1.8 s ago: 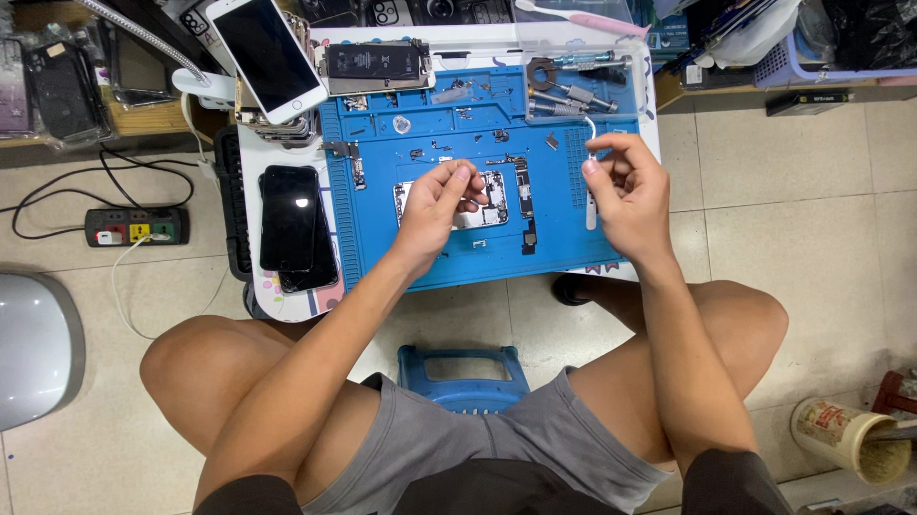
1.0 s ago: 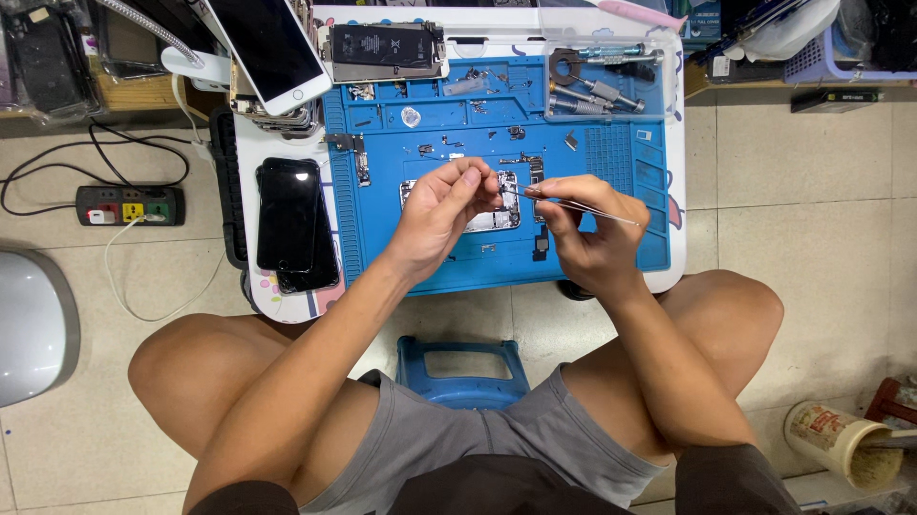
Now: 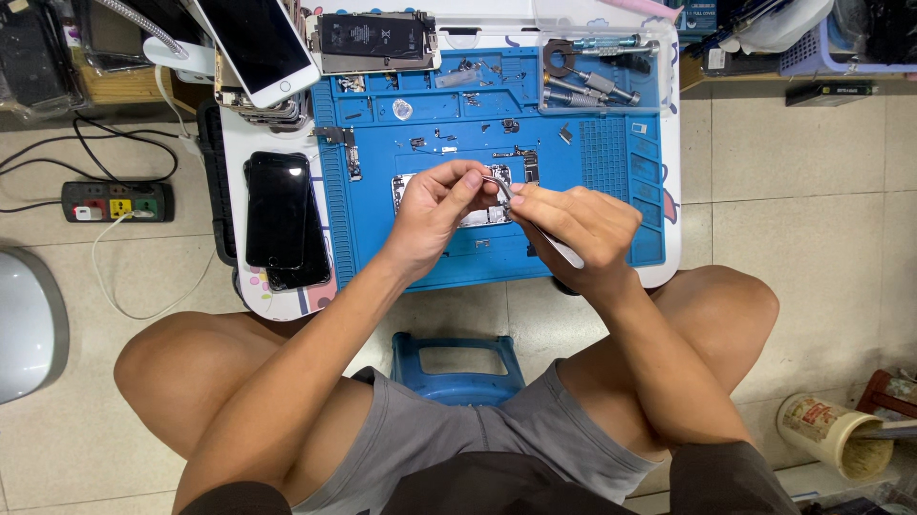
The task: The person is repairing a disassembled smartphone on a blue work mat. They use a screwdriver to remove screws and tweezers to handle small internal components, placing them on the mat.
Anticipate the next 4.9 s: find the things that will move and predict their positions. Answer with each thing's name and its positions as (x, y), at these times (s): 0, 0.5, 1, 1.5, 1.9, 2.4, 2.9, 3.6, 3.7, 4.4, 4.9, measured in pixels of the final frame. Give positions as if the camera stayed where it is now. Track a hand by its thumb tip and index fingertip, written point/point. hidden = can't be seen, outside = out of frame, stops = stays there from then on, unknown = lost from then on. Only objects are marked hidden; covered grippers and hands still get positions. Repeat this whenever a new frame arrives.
curved metal tweezers: (537, 225) (532, 224) (534, 222) (536, 220) (593, 182) (594, 164) (595, 164) (499, 221) (498, 222) (515, 210) (593, 161)
left hand: (479, 174)/(491, 173) (482, 172)/(492, 171) (481, 171)/(494, 169) (486, 177)/(494, 169) (485, 190)/(490, 184) (464, 221)/(463, 222) (464, 216)/(461, 220) (452, 217)/(453, 221) (452, 217)/(452, 221) (451, 217)/(452, 221) (451, 209)/(449, 218)
right hand: (516, 204)/(505, 203) (514, 205)/(503, 200) (513, 199)/(504, 198) (512, 199)/(506, 200) (569, 171)/(565, 171) (584, 159)/(577, 158) (584, 159)/(576, 159) (489, 219)/(483, 218) (488, 219)/(483, 218) (501, 209)/(495, 210) (577, 157)/(576, 170)

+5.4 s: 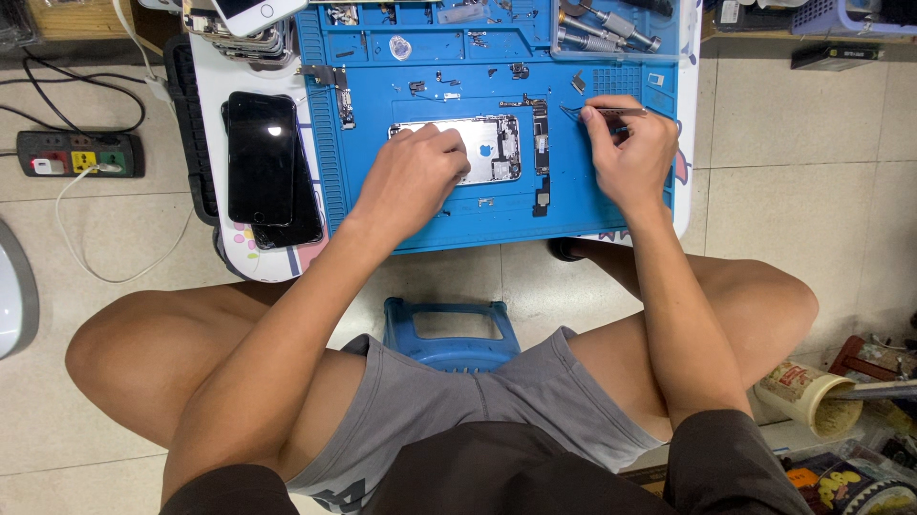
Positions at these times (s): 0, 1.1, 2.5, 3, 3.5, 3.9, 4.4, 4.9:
curved metal tweezers: (606, 112) (734, 121) (746, 169) (761, 170) (778, 173) (849, 174) (824, 174) (783, 240)
left hand: (455, 165)/(453, 173) (211, 109)/(245, 132) (284, 471)/(244, 493) (299, 480)/(253, 505) (283, 438)/(229, 469) (283, 443)/(257, 470) (281, 428)/(254, 463) (289, 403)/(234, 397)
right hand: (589, 107)/(587, 113) (733, 134)/(718, 114) (738, 175)/(726, 162) (757, 175)/(743, 164) (768, 179)/(756, 167) (826, 187)/(890, 180) (805, 191)/(821, 175) (783, 258)/(786, 228)

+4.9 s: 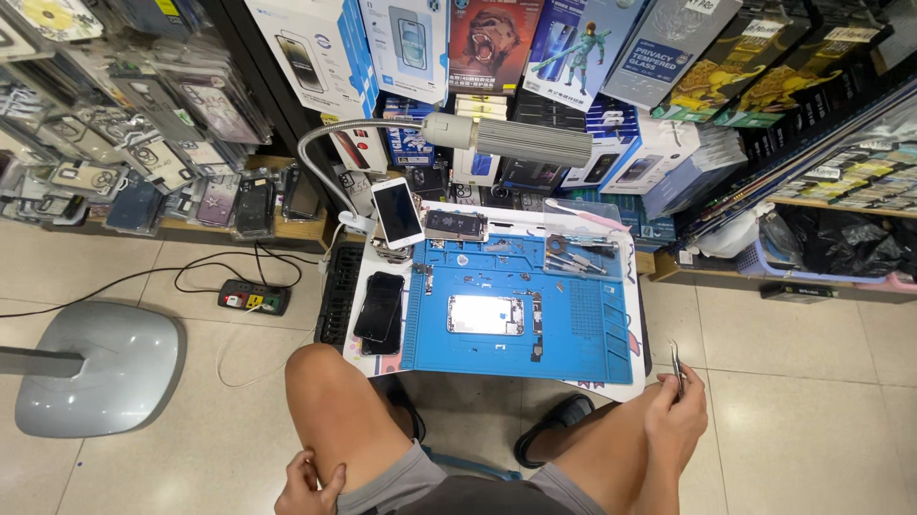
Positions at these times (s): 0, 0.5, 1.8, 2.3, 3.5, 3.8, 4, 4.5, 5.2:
curved metal tweezers: (678, 372) (675, 370) (719, 355) (710, 359) (685, 371) (661, 357) (652, 349) (652, 349) (591, 310)
left hand: (344, 467)/(309, 453) (337, 472)/(317, 494) (308, 288)/(315, 295) (299, 296)/(307, 299) (315, 305)/(305, 315) (339, 297)/(329, 306) (335, 296)/(326, 304) (329, 300)/(321, 306) (461, 310)/(459, 304)
right hand: (676, 382)/(681, 367) (675, 384)/(680, 368) (710, 359)/(699, 369) (700, 360)/(692, 373) (681, 369)/(681, 369) (658, 355)/(658, 356) (648, 348)/(648, 349) (647, 349)/(647, 351) (580, 308)/(578, 305)

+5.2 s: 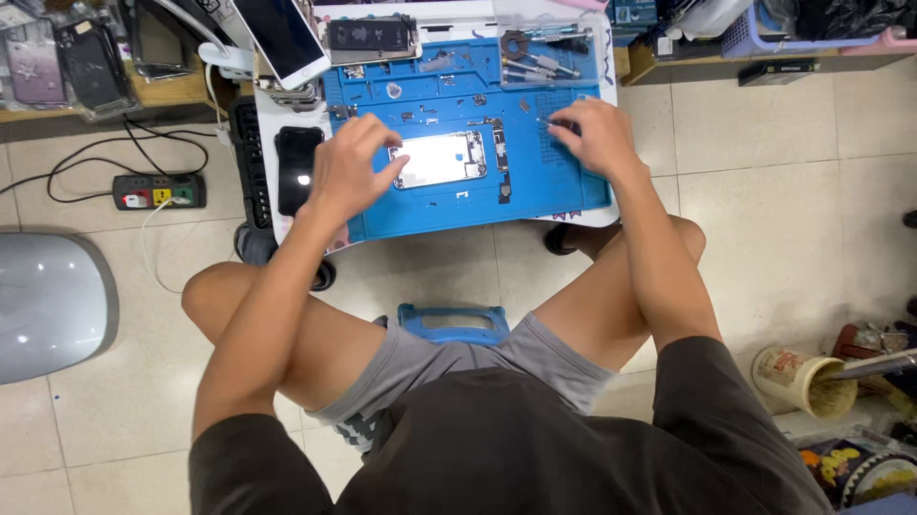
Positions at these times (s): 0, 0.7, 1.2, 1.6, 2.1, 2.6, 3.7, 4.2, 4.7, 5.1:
curved metal tweezers: (567, 126) (557, 144) stops
silver precision screwdriver: (549, 64) (559, 67) (558, 55) (545, 105) (486, 133) (483, 125) (461, 138) (462, 137) (457, 135) (446, 132)
left hand: (404, 158)/(399, 150) (442, 177)/(440, 149) (452, 179)/(444, 133) (441, 167)/(443, 129) (425, 156)/(426, 128) (432, 158)/(422, 128) (432, 156)/(419, 138) stops
right hand: (553, 127)/(550, 123) (559, 68)/(563, 66) (565, 54)/(568, 53) (545, 93)/(545, 96) (475, 128)/(475, 125) (467, 116)/(472, 124) (444, 133)/(451, 135) (445, 133)/(452, 134) (443, 133)/(450, 133) (434, 117)/(451, 124)

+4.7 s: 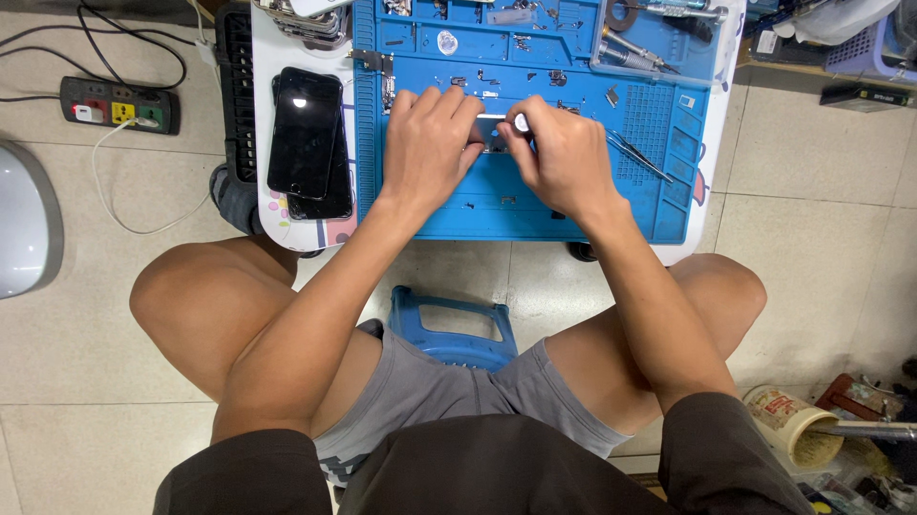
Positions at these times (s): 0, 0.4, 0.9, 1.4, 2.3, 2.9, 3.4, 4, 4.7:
left hand: (479, 145)/(472, 122) (476, 139)/(468, 118) (476, 138)/(470, 116) (476, 139)/(472, 116) (469, 128)/(468, 115) (472, 136)/(470, 115) (476, 141)/(469, 115) (476, 137)/(470, 114) (471, 133)/(469, 116)
right hand: (507, 125)/(517, 126) (501, 100)/(522, 116) (503, 104)/(510, 107) (501, 104)/(510, 109) (492, 108)/(509, 98) (502, 111)/(501, 92) (510, 123)/(504, 99) (511, 112)/(506, 100) (517, 129)/(513, 127)

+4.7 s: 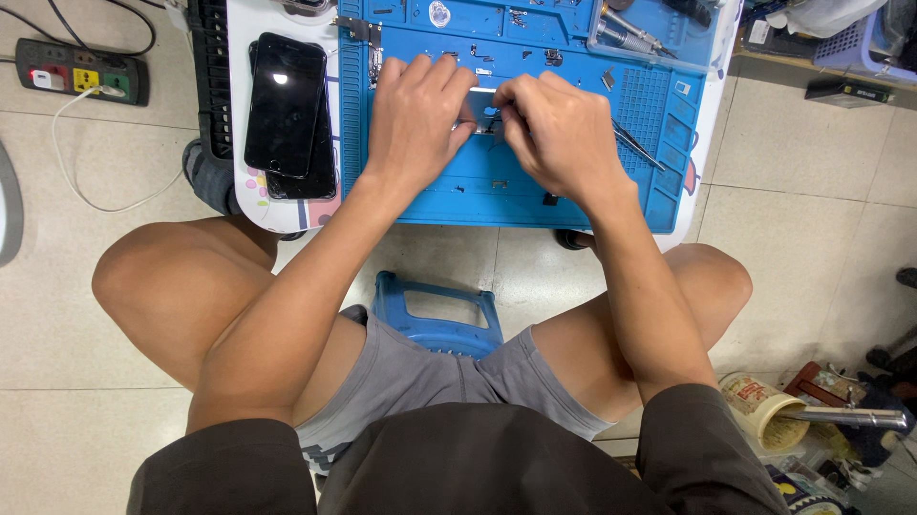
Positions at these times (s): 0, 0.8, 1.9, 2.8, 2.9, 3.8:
right hand: (513, 108)/(509, 106) (527, 89)/(520, 89) (524, 92)/(518, 90) (524, 87)/(513, 72) (525, 88)/(515, 68) (527, 88)/(522, 74)

